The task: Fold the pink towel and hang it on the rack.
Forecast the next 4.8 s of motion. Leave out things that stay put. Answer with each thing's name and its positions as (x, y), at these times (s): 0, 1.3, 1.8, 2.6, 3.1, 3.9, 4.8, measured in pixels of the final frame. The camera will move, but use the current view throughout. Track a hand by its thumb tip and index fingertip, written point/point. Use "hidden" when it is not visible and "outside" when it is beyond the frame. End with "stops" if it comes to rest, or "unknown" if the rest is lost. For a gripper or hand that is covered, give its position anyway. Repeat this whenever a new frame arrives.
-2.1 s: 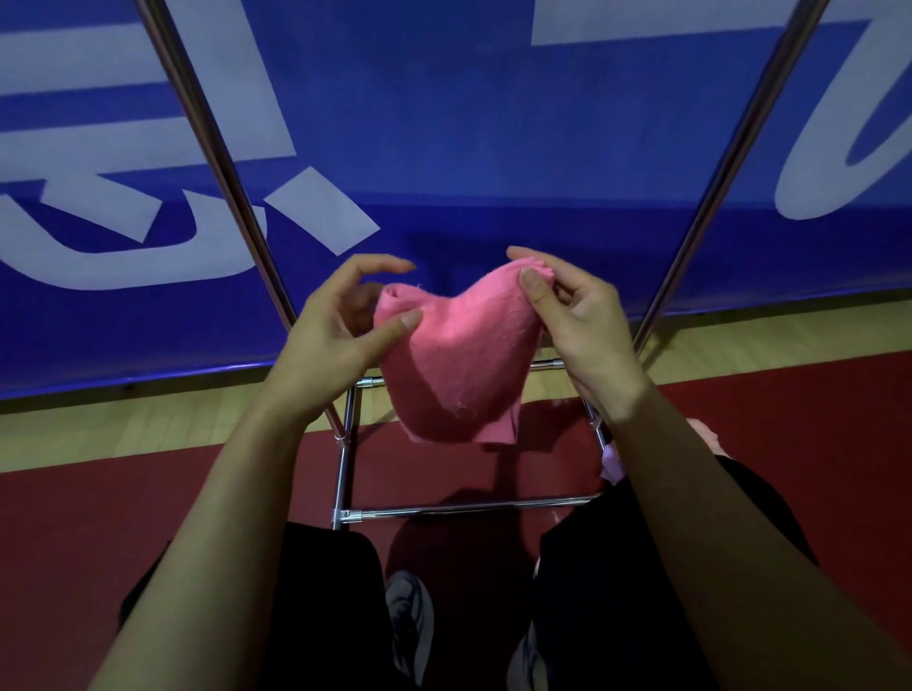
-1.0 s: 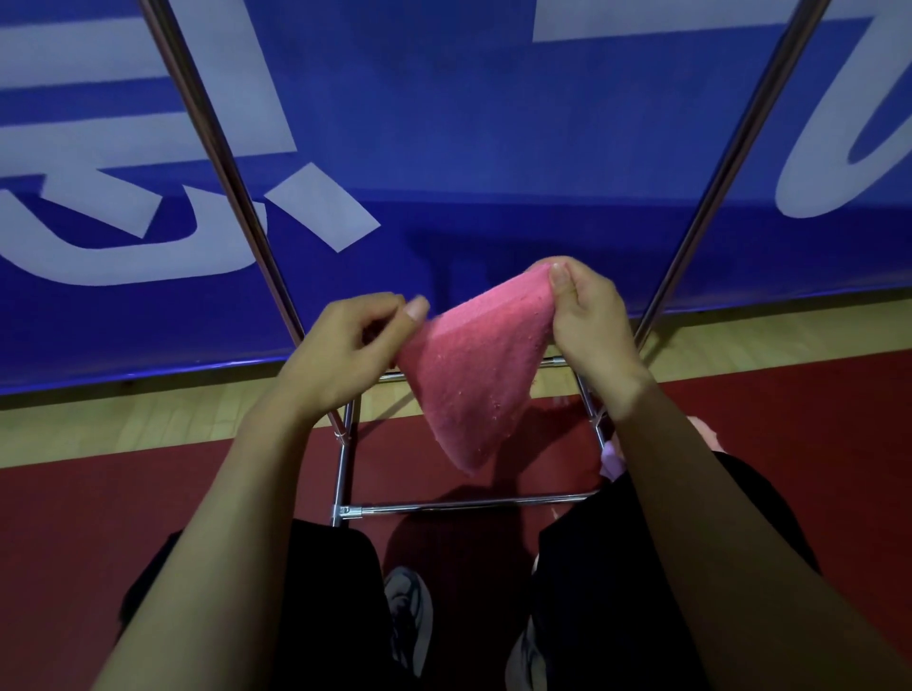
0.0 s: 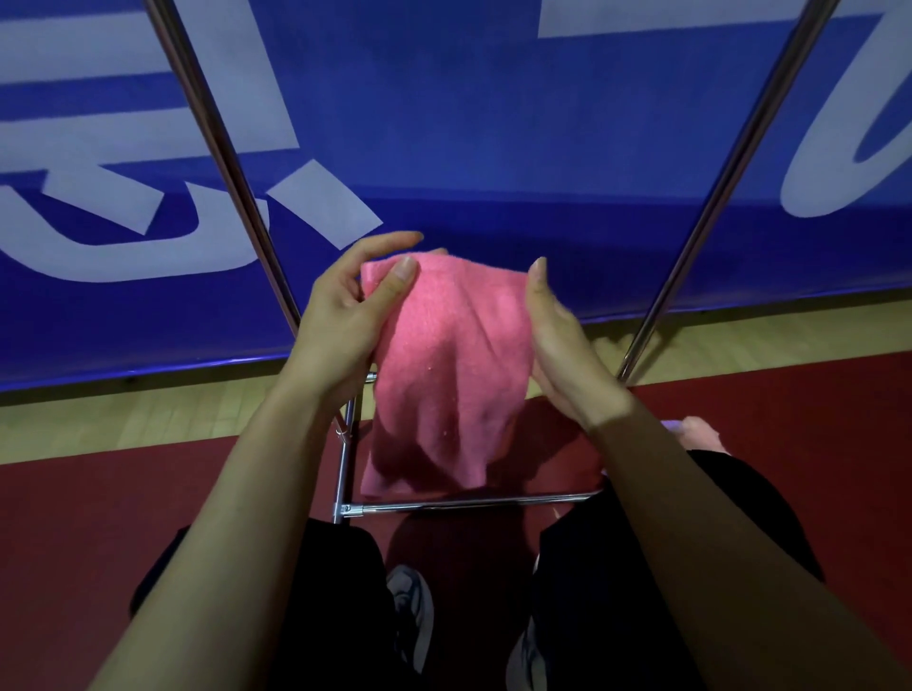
pink towel: (446, 368) (487, 351) (477, 353) (439, 366) (426, 364) (418, 357) (441, 372)
left hand: (414, 267)/(417, 244) (446, 348)/(433, 426) (409, 322)/(412, 318) (389, 289)/(412, 289) (362, 283)/(400, 275) (368, 285)/(399, 281) (386, 317)/(389, 312)
right hand: (523, 259)/(498, 276) (507, 288)/(482, 265) (517, 293)/(516, 246) (498, 292)/(505, 319) (472, 328)/(480, 329) (475, 316)/(469, 324) (504, 289)/(492, 305)

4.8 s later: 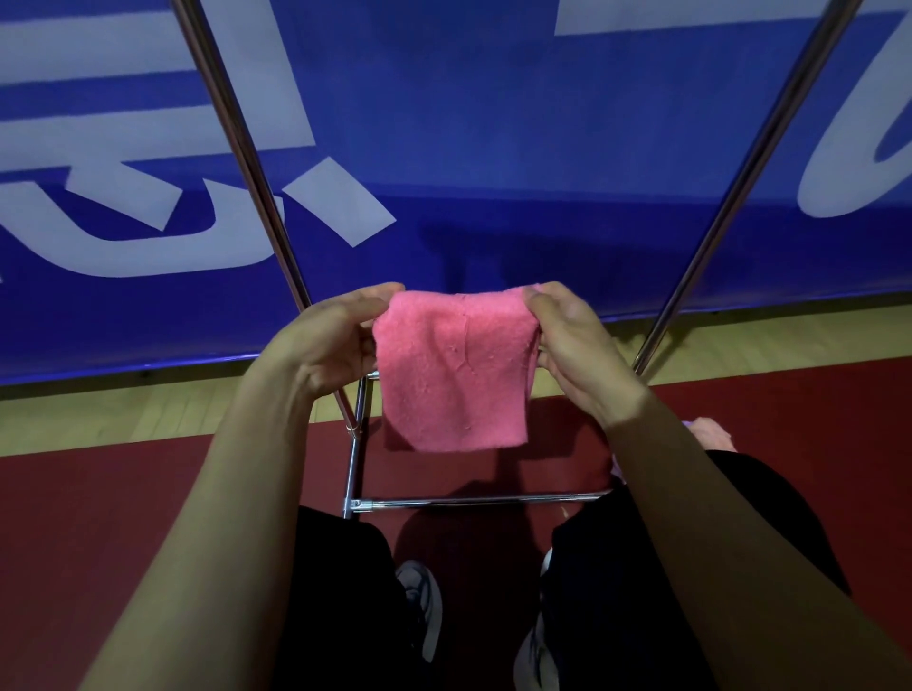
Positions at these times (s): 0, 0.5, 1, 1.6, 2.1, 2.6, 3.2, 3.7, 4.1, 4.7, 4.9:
pink towel: (456, 368) (465, 356) (470, 372) (471, 379) (482, 383) (442, 385) (396, 325) (395, 294) (328, 184) (270, 47) (277, 71)
left hand: (403, 313)/(406, 308) (410, 304)/(414, 295) (425, 350)/(432, 328) (433, 354)/(432, 326) (413, 320)/(417, 323) (459, 261)/(465, 244) (411, 153)/(411, 126) (293, 73)/(306, 162) outside outside outside
right hand: (521, 287)/(508, 302) (540, 295)/(513, 287) (510, 344)/(494, 318) (507, 334)/(523, 349) (514, 326)/(559, 350) (461, 244)/(433, 214) (411, 151)/(382, 198) (398, 79)/(366, 113) outside outside outside

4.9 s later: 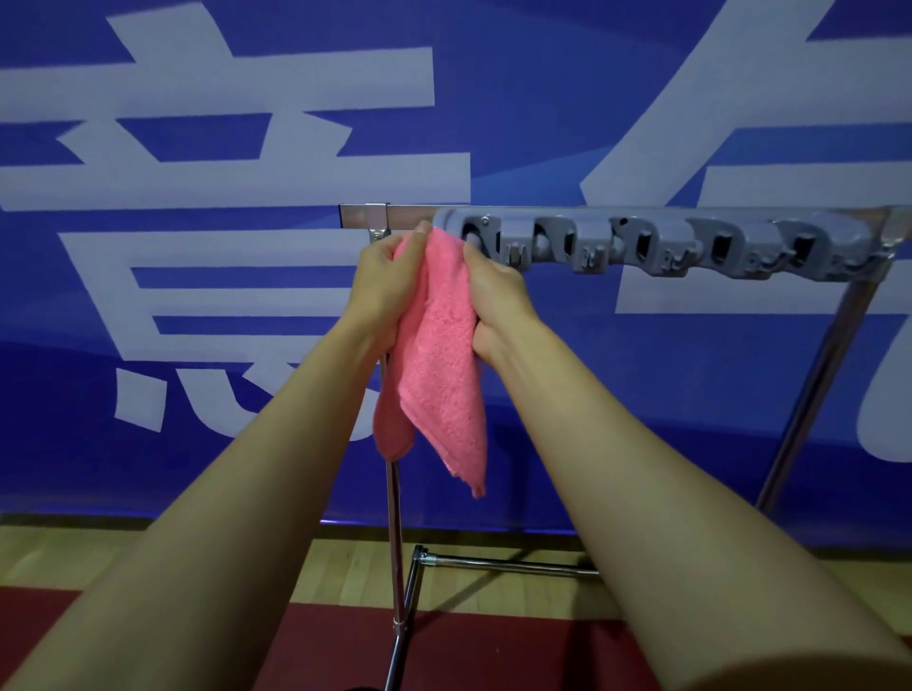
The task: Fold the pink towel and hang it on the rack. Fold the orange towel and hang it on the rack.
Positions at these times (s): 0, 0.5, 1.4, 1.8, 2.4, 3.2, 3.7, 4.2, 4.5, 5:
pink towel: (435, 353) (451, 381) (500, 422) stops
orange patterned towel: outside outside outside outside outside outside outside (715, 610) (619, 525) (612, 570)
left hand: (428, 224)/(440, 255) (459, 317)/(458, 338) (526, 490)/(541, 517) (625, 598)/(632, 627) (703, 640)/(706, 668) (703, 653)/(707, 678) (708, 634)/(714, 659) (683, 622)/(649, 588) (587, 520)/(591, 529) (581, 505)/(592, 517)
right hand: (461, 243)/(441, 263) (466, 270)/(455, 312) (552, 483)/(535, 485) (648, 601)/(638, 601) outside outside outside/(783, 686) (685, 540)/(692, 547) (651, 480)/(640, 498) (580, 515)/(575, 522)

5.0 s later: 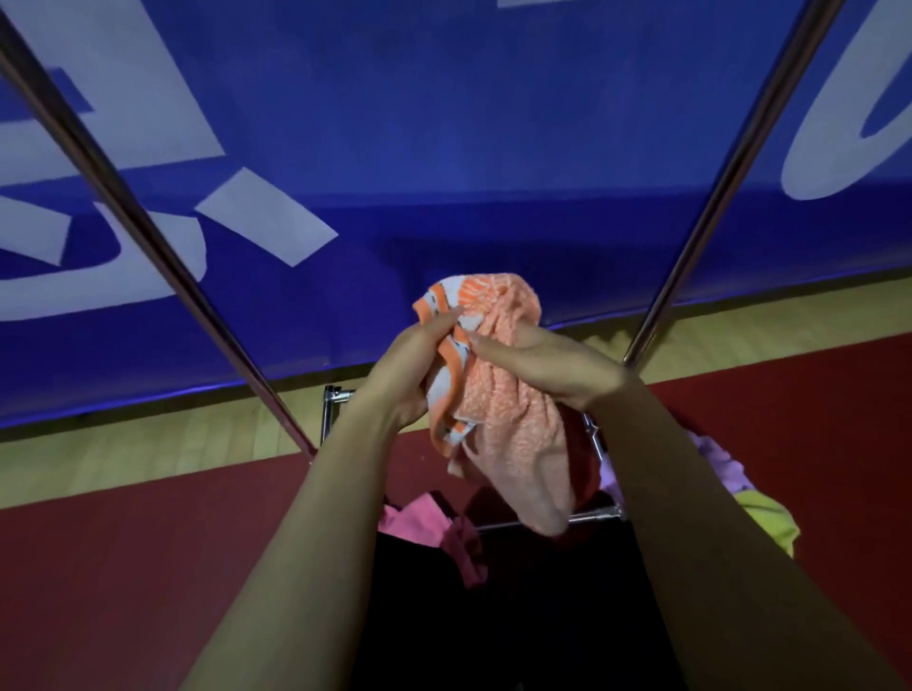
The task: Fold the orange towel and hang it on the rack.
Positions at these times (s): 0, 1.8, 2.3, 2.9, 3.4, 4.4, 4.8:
pink towel: (432, 531) (400, 527) (401, 529) (421, 499) (496, 407) (497, 374) (471, 363)
orange patterned towel: (499, 392) (470, 448) (469, 447) (488, 446) (666, 462) (598, 453) (598, 453)
left hand: (464, 316)/(483, 327) (378, 539)/(374, 544) (388, 547)/(388, 552) (401, 474)/(408, 471) (443, 381)/(480, 371) (492, 290)/(474, 355) (468, 313)/(479, 325)
right hand: (457, 331)/(461, 338) (485, 430)/(497, 410) (467, 434)/(474, 409) (496, 426)/(511, 412) (632, 407)/(654, 424) (463, 346)/(500, 322) (462, 329)/(481, 312)

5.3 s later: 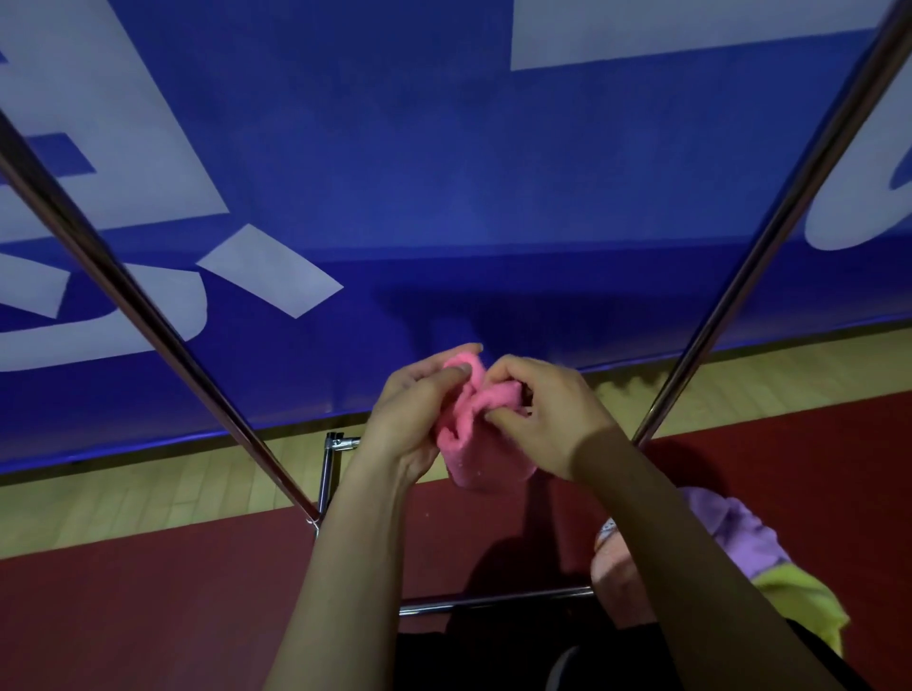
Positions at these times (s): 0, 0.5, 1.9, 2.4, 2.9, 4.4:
pink towel: (480, 432) (475, 457) (477, 436) (501, 460) (480, 444) (515, 460)
left hand: (465, 373)/(477, 355) (416, 352)/(436, 316) (466, 377)/(460, 397) (481, 381)/(478, 351) (497, 386)/(511, 380) (410, 366)/(421, 407)
right hand: (486, 412)/(489, 400) (513, 435)/(508, 442) (507, 394)/(498, 388) (510, 402)/(502, 395) (495, 395)/(507, 351) (576, 342)/(590, 377)

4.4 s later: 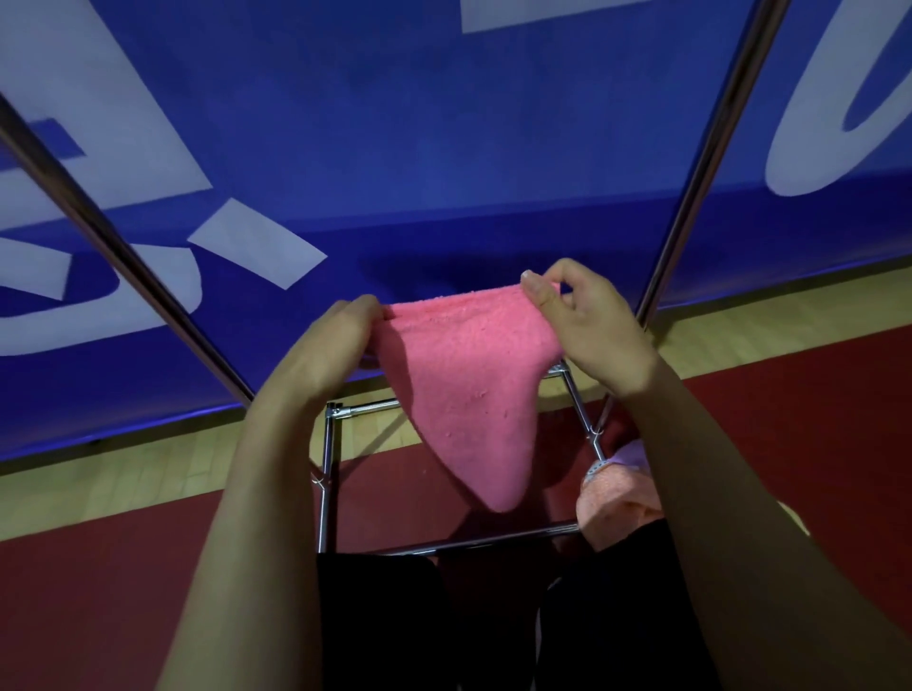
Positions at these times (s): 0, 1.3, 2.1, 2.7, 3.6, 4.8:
pink towel: (475, 382) (509, 474) (288, 413) (103, 133) (124, 142) (117, 76)
left hand: (377, 304)/(392, 343) (449, 501)/(429, 441) (34, 279)/(55, 228) outside outside (98, 150)/(20, 93)
right hand: (522, 276)/(537, 308) (576, 443)/(551, 425) (273, 539)/(335, 510) outside outside outside

